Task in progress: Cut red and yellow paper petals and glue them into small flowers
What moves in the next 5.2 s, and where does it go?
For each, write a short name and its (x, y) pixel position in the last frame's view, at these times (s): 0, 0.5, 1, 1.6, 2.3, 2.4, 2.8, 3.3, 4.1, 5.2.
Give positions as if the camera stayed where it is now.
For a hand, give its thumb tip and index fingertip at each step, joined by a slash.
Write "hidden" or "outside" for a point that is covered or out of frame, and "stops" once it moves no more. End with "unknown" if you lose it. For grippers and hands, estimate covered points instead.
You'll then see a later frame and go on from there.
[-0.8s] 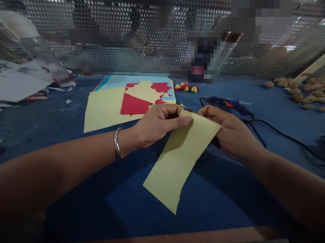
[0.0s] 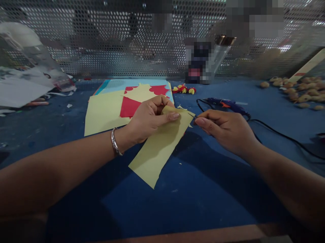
left hand: (186, 116)/(170, 112) (191, 120)/(172, 115) (188, 118)/(172, 114) (189, 119)/(172, 115) (187, 120)/(172, 112) (187, 120)/(172, 112) (187, 120)/(173, 113) (189, 121)/(174, 116) (188, 121)/(174, 114) (187, 126)/(175, 116)
right hand: (194, 119)/(197, 129) (194, 120)/(197, 130) (195, 122)/(197, 131) (195, 121)/(197, 130) (195, 122)/(197, 131) (195, 122)/(197, 131) (194, 123)/(197, 130) (194, 123)/(197, 132) (195, 123)/(198, 133) (193, 125)/(200, 136)

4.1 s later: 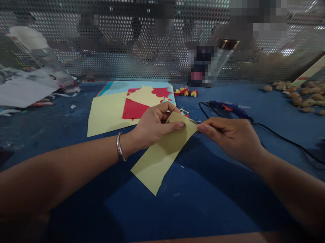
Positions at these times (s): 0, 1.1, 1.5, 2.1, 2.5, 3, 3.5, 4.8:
long yellow paper piece: (164, 153) (163, 155) (162, 156) (163, 157) (163, 159) (164, 161) (165, 162) (165, 165)
left hand: (191, 125)/(177, 117) (190, 129)/(178, 119) (190, 130)/(177, 119) (191, 131)/(178, 120) (197, 132)/(179, 120) (199, 133)/(179, 121) (198, 130)/(183, 126) (197, 136)/(181, 135)
right hand: (197, 127)/(200, 137) (195, 129)/(202, 139) (195, 130)/(202, 139) (196, 129)/(202, 140) (195, 129)/(202, 140) (193, 128)/(203, 140) (194, 129)/(205, 142) (193, 131)/(202, 143)

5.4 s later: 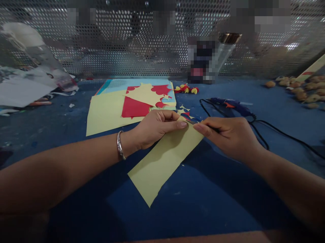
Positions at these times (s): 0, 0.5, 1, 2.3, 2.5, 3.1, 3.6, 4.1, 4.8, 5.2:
long yellow paper piece: (165, 160) (167, 162) (168, 167) (169, 175) (169, 175) (165, 176) (152, 165) (130, 155) (138, 155) (138, 155)
small dark snips: (196, 124) (196, 125) (195, 125) (195, 126) (194, 126) (194, 127) (199, 124) (204, 125) (202, 131) (203, 131)
thin yellow paper sliver: hidden hidden hidden hidden hidden hidden hidden (183, 128) (181, 121) (180, 118)
left hand: (194, 124)/(183, 126) (193, 125)/(185, 128) (196, 127)/(185, 130) (197, 130)/(186, 132) (198, 131)/(185, 133) (201, 133)/(185, 137) (192, 137)/(181, 136) (160, 134)/(164, 136) (179, 121)/(183, 125) (176, 116)/(176, 118)
right hand: (194, 127)/(202, 139) (194, 127)/(201, 138) (194, 127)/(201, 138) (193, 129)/(203, 142) (192, 129)/(201, 141) (192, 131)/(197, 140) (195, 125)/(206, 138) (196, 128)/(214, 134) (197, 123)/(202, 128) (197, 123)/(200, 128)

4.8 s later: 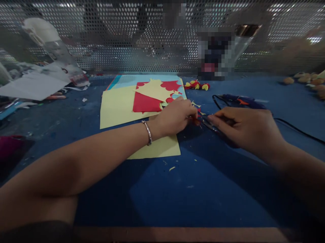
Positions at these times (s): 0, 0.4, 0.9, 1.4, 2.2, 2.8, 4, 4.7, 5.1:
small dark snips: (213, 128) (214, 127) hidden hidden hidden (210, 120) stops
thin yellow paper sliver: (193, 117) (192, 113) hidden hidden (202, 123) (199, 129) (196, 124) (193, 126) (191, 127)
left hand: (190, 117)/(193, 121) (188, 112)/(187, 113) (192, 117)/(194, 117) (192, 118)/(206, 112) (192, 125)/(205, 119) (190, 117)/(200, 108) (188, 115)/(184, 110) (190, 114)/(187, 108) (189, 104)/(183, 104)
right hand: (210, 119)/(214, 124) (210, 119)/(212, 124) (201, 125)/(203, 127) (208, 126)/(208, 128) (212, 131)/(212, 134) (212, 132)/(213, 137) (204, 127)/(204, 132) stops

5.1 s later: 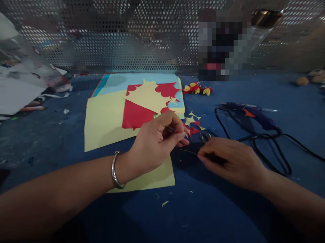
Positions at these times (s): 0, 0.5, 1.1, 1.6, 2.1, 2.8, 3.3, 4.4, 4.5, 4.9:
thin yellow paper sliver: (189, 151) (193, 146) (198, 137) (206, 143) (212, 144) (203, 141) (203, 144) (205, 146) (206, 147) (206, 151)
left hand: (187, 132)/(180, 132) (196, 158)/(203, 155) (196, 142)/(190, 137) (207, 147)/(195, 143) (211, 149)/(196, 147) (213, 148)/(201, 144) (210, 151)/(202, 150) (215, 157)/(205, 155) (214, 159)/(205, 155) (216, 164)/(208, 158)
right hand: (201, 155)/(201, 159) (206, 158)/(206, 165) (223, 144)/(220, 148) (207, 166)/(199, 168) (208, 163)/(198, 170) (209, 147)/(207, 149) (206, 145)/(207, 148) (204, 148)/(204, 144) (204, 148)/(203, 144) (206, 150)/(206, 152)

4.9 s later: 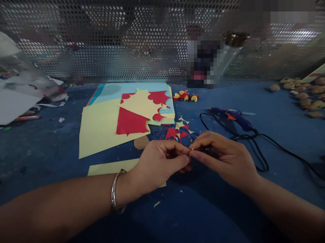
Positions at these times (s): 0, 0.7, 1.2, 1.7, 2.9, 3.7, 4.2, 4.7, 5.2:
thin yellow paper sliver: (191, 152) (190, 155) (190, 155) (185, 144) (184, 148) (186, 170) (187, 168) (184, 166) (184, 166)
left hand: (199, 162)/(193, 158) (195, 163)/(187, 164) (196, 162)/(188, 152) (194, 153)/(184, 143) (196, 156)/(185, 150) (200, 158)/(186, 168) (203, 165)/(189, 165) (193, 158)/(193, 155) (191, 158)/(190, 160)
right hand: (191, 151)/(192, 152) (192, 151)/(195, 155) (191, 152)/(194, 156) (202, 146)/(204, 147) (214, 153)/(215, 157) (209, 165)/(209, 170) (208, 163)/(208, 169) (205, 162)/(204, 166) (207, 164)/(205, 169)

